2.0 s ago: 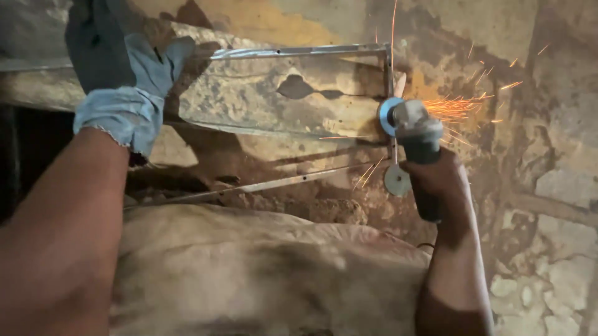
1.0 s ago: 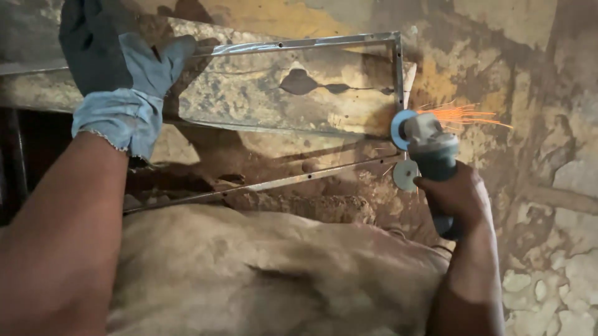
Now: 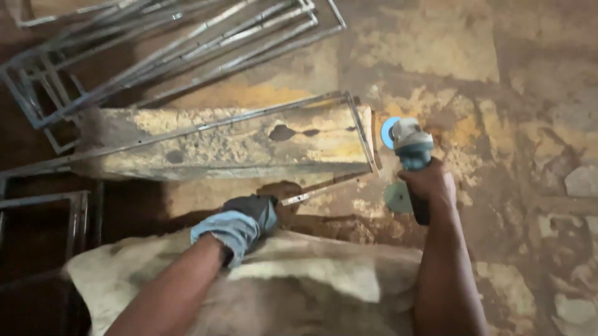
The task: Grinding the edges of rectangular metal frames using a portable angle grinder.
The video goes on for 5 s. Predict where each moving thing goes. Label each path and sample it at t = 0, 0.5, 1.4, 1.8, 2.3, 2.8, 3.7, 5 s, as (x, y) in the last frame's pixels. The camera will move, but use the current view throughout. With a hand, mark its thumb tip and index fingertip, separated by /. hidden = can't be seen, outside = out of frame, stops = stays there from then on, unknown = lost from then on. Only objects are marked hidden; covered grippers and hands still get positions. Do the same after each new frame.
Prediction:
teal angle grinder with blue disc: (414, 158) (397, 163) (382, 159) (385, 155) (381, 164) (386, 166) (391, 162) (375, 156)
rectangular metal frame with holes: (168, 185) (173, 172) (171, 170) (172, 168) (170, 160) (175, 155) (161, 159) (157, 159)
left hand: (274, 211)/(271, 210) (266, 196)/(257, 200) (265, 196)/(256, 198) (263, 196)/(255, 197) (255, 191)/(248, 186) (253, 189)/(250, 187) (232, 184)/(225, 186) (233, 185)/(225, 186)
right hand: (401, 174)/(423, 164) (388, 182)/(405, 167) (374, 174)/(391, 153) (375, 173)/(392, 155) (373, 180)/(392, 157) (376, 190)/(392, 168) (386, 178)/(403, 158) (368, 175)/(387, 154)

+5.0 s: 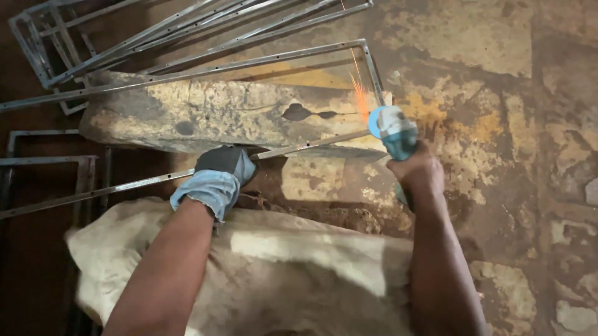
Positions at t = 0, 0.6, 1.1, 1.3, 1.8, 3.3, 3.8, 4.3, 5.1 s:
teal angle grinder with blue disc: (401, 144) (400, 142) (391, 148) (400, 141) (362, 146) (396, 145) (389, 135) (358, 152) (345, 143)
rectangular metal frame with holes: (173, 128) (176, 129) (180, 124) (176, 126) (204, 123) (218, 114) (223, 112) (236, 110) (265, 106)
left hand: (249, 161)/(241, 161) (257, 158)/(253, 158) (256, 159)/(253, 163) (255, 161)/(251, 163) (237, 163)/(232, 167) (234, 159)/(230, 162) (239, 160)/(235, 165) (252, 159)/(249, 163) (247, 172)/(240, 174)
right hand: (391, 163)/(413, 143) (390, 161)/(412, 141) (378, 168)/(398, 148) (386, 163)/(411, 143) (358, 168)/(378, 145) (382, 164)/(405, 147) (375, 156)/(402, 136) (352, 171)/(374, 151) (341, 161)/(362, 140)

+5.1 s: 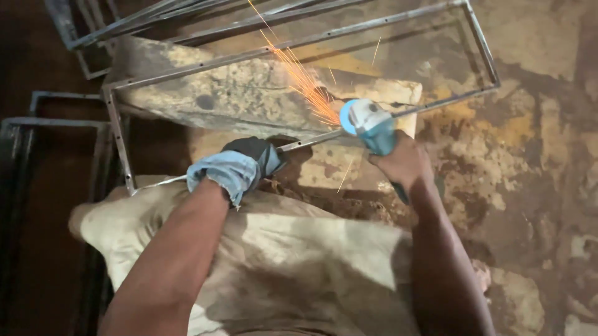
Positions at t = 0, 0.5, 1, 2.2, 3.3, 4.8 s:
teal angle grinder with blue disc: (377, 139) (429, 139) (417, 132) (375, 147) (449, 138) (420, 140)
rectangular metal frame with holes: (301, 93) (304, 93) (304, 94) (311, 92) (313, 92) (321, 90)
left hand: (277, 159)/(268, 161) (284, 156)/(269, 157) (290, 158)/(268, 159) (283, 152)/(280, 151) (286, 155)/(282, 155) (259, 161)/(253, 165)
right hand: (372, 157)/(396, 137) (412, 156)/(440, 138) (400, 151)/(428, 142) (368, 166)/(390, 141) (428, 156)/(456, 143) (404, 158)/(433, 141)

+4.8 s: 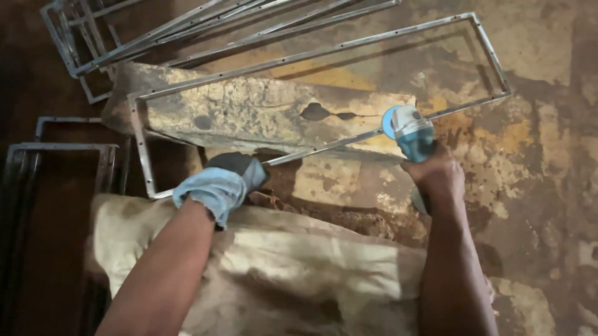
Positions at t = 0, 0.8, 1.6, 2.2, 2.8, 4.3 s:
teal angle grinder with blue disc: (416, 145) (408, 150) (390, 153) (401, 148) (383, 145) (371, 157)
rectangular metal frame with holes: (316, 101) (329, 96) (331, 96) (330, 95) (334, 91) (362, 89)
left hand: (258, 173)/(253, 176) (281, 173)/(279, 173) (275, 178)/(274, 176) (280, 173)/(276, 176) (258, 175)/(253, 180) (283, 171)/(282, 172)
right hand: (401, 163)/(429, 145) (392, 167)/(416, 146) (381, 172)/(404, 149) (389, 168)/(413, 143) (375, 167)/(399, 145) (365, 177)/(388, 151)

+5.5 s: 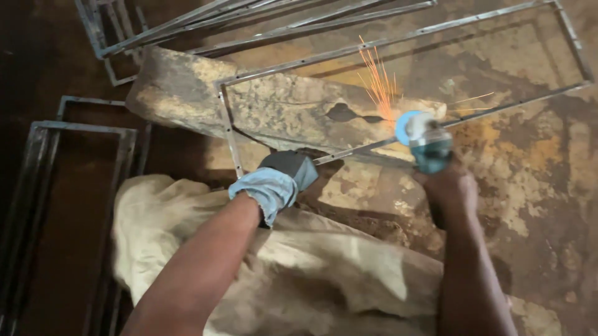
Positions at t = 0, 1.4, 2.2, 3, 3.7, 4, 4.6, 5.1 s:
teal angle grinder with blue disc: (431, 155) (431, 156) (444, 157) (472, 159) (473, 161) (472, 160) (468, 165) (458, 165)
rectangular metal frame with holes: (400, 88) (400, 95) (404, 88) (405, 87) (402, 84) (403, 83) (380, 93) (344, 68)
left hand: (306, 173)/(303, 175) (320, 178)/(325, 169) (328, 182)/(336, 174) (318, 194)/(320, 183) (299, 200)/(278, 189) (302, 184)/(281, 182) (293, 233)/(289, 201) (322, 224)/(306, 205)
right hand: (412, 172)/(442, 155) (417, 172)/(442, 151) (427, 175)/(461, 155) (447, 168)/(482, 156) (448, 169)/(478, 159) (444, 169)/(474, 157) (441, 176)/(467, 164) (433, 179)/(467, 163)

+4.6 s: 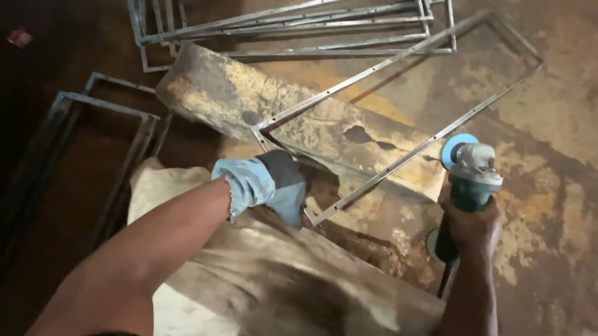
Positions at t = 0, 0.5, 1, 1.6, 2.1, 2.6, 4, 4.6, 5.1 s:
teal angle grinder with blue disc: (469, 191) (459, 190) (438, 181) (408, 181) (408, 167) (405, 180) (419, 186) (461, 188) (483, 186)
rectangular metal frame with holes: (397, 108) (367, 83) (343, 77) (336, 75) (335, 73) (334, 76) (337, 68) (355, 55) (350, 64)
left hand: (297, 225)/(297, 196) (324, 223)/(311, 204) (321, 196)/(301, 183) (332, 195)/(342, 189) (334, 192)/(340, 188) (333, 191)/(341, 188) (331, 190)/(336, 186) (318, 202)/(299, 194) (359, 224)/(355, 186)
right hand: (442, 197)/(468, 191) (435, 199)/(468, 190) (417, 195)/(457, 180) (394, 195)/(420, 177) (393, 185)/(419, 165) (392, 199)/(415, 182) (406, 207)/(435, 185) (436, 196)/(468, 183) (457, 193)/(479, 185)

